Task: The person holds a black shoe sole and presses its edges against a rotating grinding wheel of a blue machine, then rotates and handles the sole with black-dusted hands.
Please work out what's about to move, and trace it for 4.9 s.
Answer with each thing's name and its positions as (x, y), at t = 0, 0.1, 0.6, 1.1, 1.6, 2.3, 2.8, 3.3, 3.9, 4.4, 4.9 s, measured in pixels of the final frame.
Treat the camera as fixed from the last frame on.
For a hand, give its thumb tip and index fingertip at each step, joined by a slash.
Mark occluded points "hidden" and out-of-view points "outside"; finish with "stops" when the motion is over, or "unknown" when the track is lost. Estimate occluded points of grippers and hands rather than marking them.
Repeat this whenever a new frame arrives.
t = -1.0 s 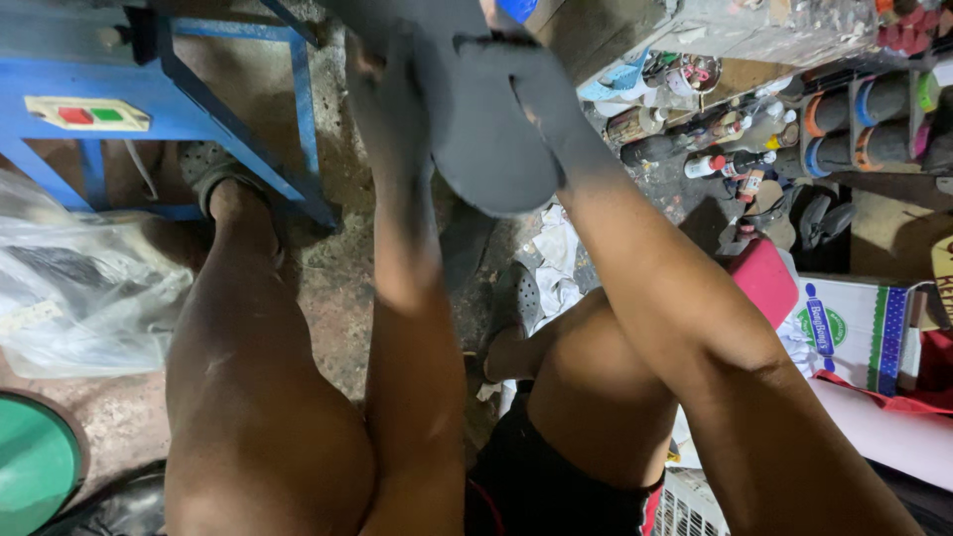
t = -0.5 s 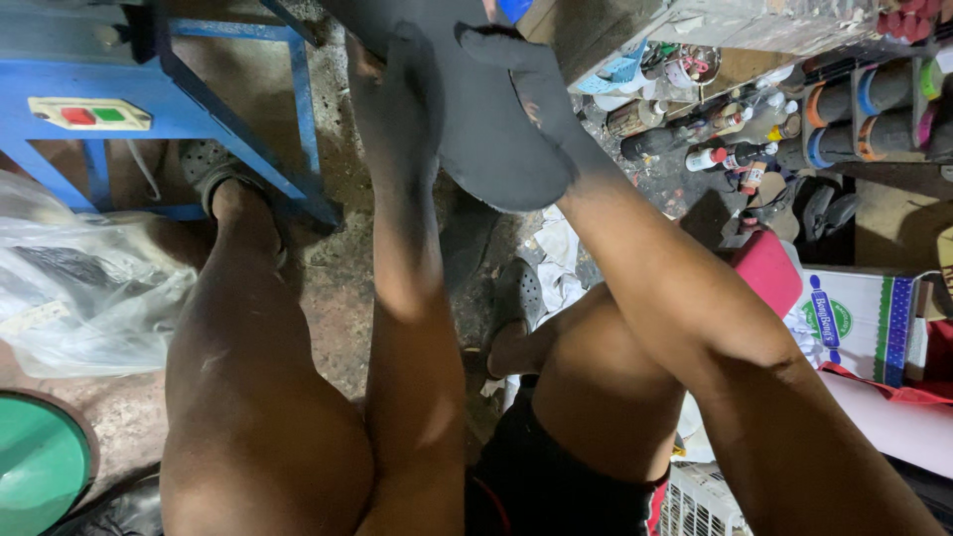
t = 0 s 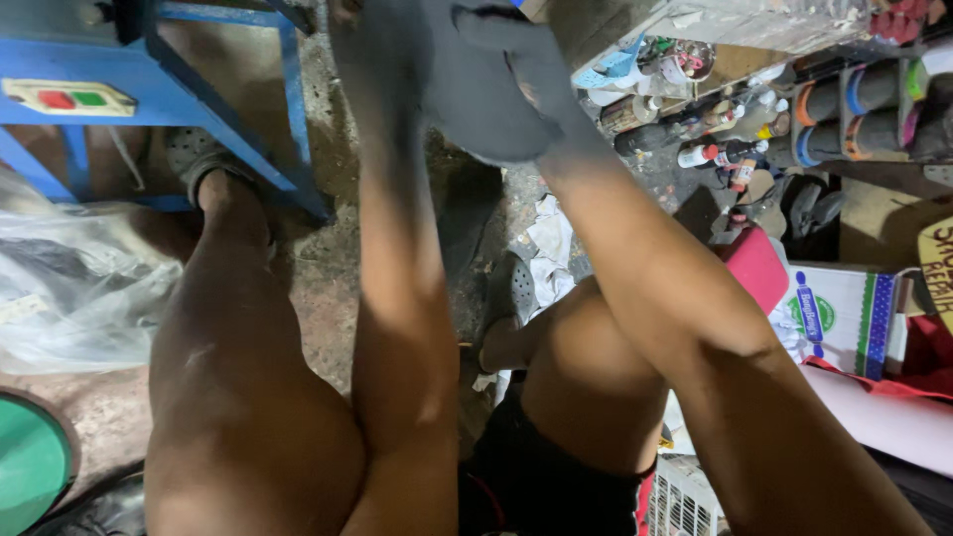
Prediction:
black shoe sole: (454, 37) (446, 32) (464, 76) (476, 70) (459, 90) (471, 100) (459, 85) (471, 111) (448, 102) (461, 72) (465, 77)
left hand: outside outside (389, 33)/(374, 2) (402, 13)/outside (395, 35)/(387, 22) (403, 40)/(398, 11) (380, 39)/(357, 1) (407, 44)/(390, 9) (396, 44)/(397, 58) (381, 22)/outside (387, 18)/(390, 9)
right hand: (476, 36)/(440, 18) (471, 24)/(435, 11) (482, 51)/(474, 35) (474, 30)/(462, 18) (481, 40)/(471, 27) (478, 34)/(470, 29) (473, 31)/(455, 17) (491, 50)/(472, 32) (465, 34)/(462, 46) (470, 24)/(457, 13) (468, 28)/(445, 25)

